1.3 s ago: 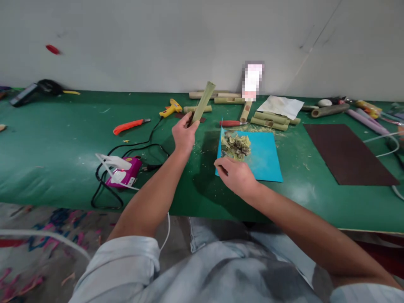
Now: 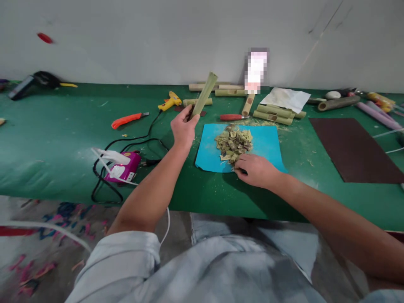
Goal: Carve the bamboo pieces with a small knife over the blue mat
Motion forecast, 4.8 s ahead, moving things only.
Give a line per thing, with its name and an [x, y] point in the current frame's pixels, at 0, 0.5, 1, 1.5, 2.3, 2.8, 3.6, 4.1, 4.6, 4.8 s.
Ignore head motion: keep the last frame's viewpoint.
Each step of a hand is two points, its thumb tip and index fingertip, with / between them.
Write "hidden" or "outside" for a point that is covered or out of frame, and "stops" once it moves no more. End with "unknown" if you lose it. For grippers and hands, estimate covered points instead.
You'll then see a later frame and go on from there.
blue mat: [241, 149] [239, 148] [238, 135] [238, 128] [241, 150] [235, 148] stops
green bamboo tube with a slot: [204, 96] [204, 97] [203, 96] [203, 95] [205, 97] [206, 97] [256, 157] [257, 162] [252, 158] [252, 159]
small dark carving knife: [190, 113] [191, 112] [190, 112] [190, 111] [190, 112] [192, 113] hidden hidden [216, 163] [215, 164]
pile of bamboo shavings: [234, 142] [234, 142] [236, 128] [234, 131] [231, 137] stops
left hand: [182, 117]/[176, 106] [183, 117]/[176, 106] [182, 116]/[176, 105] [182, 115]/[176, 105] [183, 116]/[177, 106] [184, 117]/[178, 106] [219, 159]/[229, 149] [216, 149]/[218, 146] [214, 161]/[218, 159] [213, 163]/[217, 160]
right hand: [219, 170]/[219, 172] [223, 170]/[226, 172] [228, 133]/[230, 138] [235, 121]/[234, 126] [223, 176]/[223, 173] [224, 166]/[223, 170] [237, 163]/[240, 156] [242, 162]/[242, 161] [232, 166]/[230, 156] [229, 164]/[228, 159]

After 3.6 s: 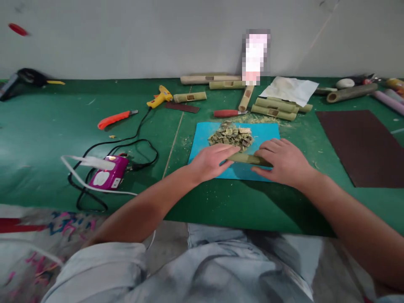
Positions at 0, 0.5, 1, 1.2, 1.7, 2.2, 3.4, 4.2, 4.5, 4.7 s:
left hand: [215, 162]/[225, 150] [210, 151]/[212, 148] [208, 165]/[212, 163] [207, 166]/[211, 163] [208, 165]/[212, 165] [208, 164]/[212, 164] [211, 165]/[210, 168] [209, 163]/[212, 166] stops
right hand: [234, 166]/[238, 158] [240, 165]/[240, 163] [228, 169]/[227, 158] [225, 167]/[225, 161] [225, 165]/[225, 164] stops

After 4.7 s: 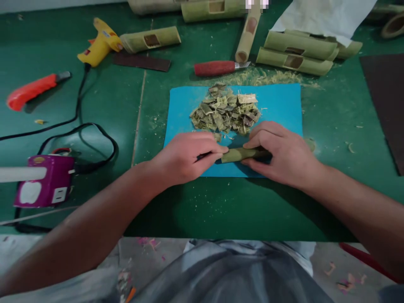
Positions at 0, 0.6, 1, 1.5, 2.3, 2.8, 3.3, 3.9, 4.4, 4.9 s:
small dark carving knife: [207, 156] [211, 157] [210, 154] [206, 164] [210, 166] [212, 166] [210, 165] [206, 168] hidden hidden
left hand: [202, 154]/[208, 156] [204, 158]/[208, 160] [209, 154]/[213, 155] [203, 164]/[210, 164] [207, 166]/[212, 166] [208, 166]/[209, 168] [208, 164]/[211, 167] [204, 165]/[209, 165] [206, 169]/[210, 164] [207, 169]/[208, 167]
right hand: [226, 158]/[227, 153] [226, 161]/[229, 157] [227, 161]/[223, 152] [229, 164]/[228, 162] [229, 165]/[230, 165] [228, 166]/[230, 164] [228, 167]/[232, 166] [229, 166]/[231, 166] [229, 164]/[229, 163] [229, 164]/[228, 161]

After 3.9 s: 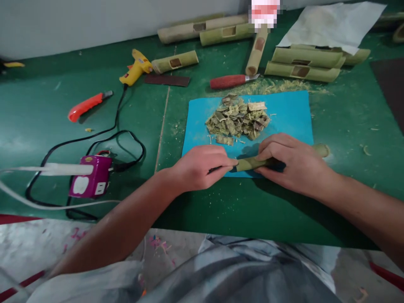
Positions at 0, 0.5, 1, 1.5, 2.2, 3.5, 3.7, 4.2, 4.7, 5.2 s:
small dark carving knife: [220, 168] hidden hidden hidden hidden hidden [232, 160] [232, 160] [232, 160] hidden
right hand: [241, 167]/[243, 167] [241, 165]/[241, 164] [241, 166]/[240, 163] [241, 163]/[240, 161] stops

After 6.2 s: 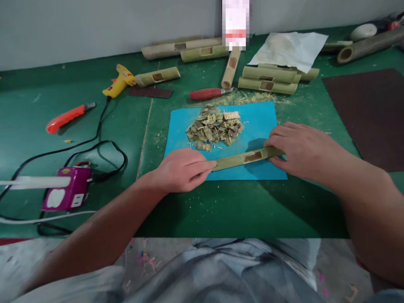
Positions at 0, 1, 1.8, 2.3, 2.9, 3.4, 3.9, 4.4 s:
green bamboo tube with a slot: [251, 157] [250, 144] [271, 151] [256, 156] [254, 159] stops
small dark carving knife: hidden [195, 163] [193, 161] [200, 165] [201, 172] [203, 175] [205, 172] [200, 173]
left hand: [192, 168]/[198, 166] [185, 160]/[192, 159] [184, 156]/[190, 154] [192, 162]/[198, 161] [195, 167]/[203, 165] [197, 173]/[203, 171] [199, 172]/[204, 172] [201, 170]/[205, 172]
right hand: [252, 157]/[251, 152] [251, 136]/[251, 115] [228, 163]/[211, 154] [215, 172]/[207, 161] [213, 170]/[211, 166] [214, 171]/[213, 169] stops

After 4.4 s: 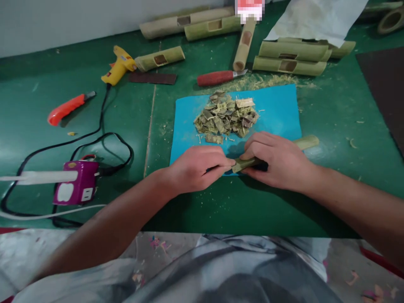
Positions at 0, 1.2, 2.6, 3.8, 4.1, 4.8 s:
small dark carving knife: [215, 168] hidden [216, 171] [213, 164] [213, 165] [220, 162]

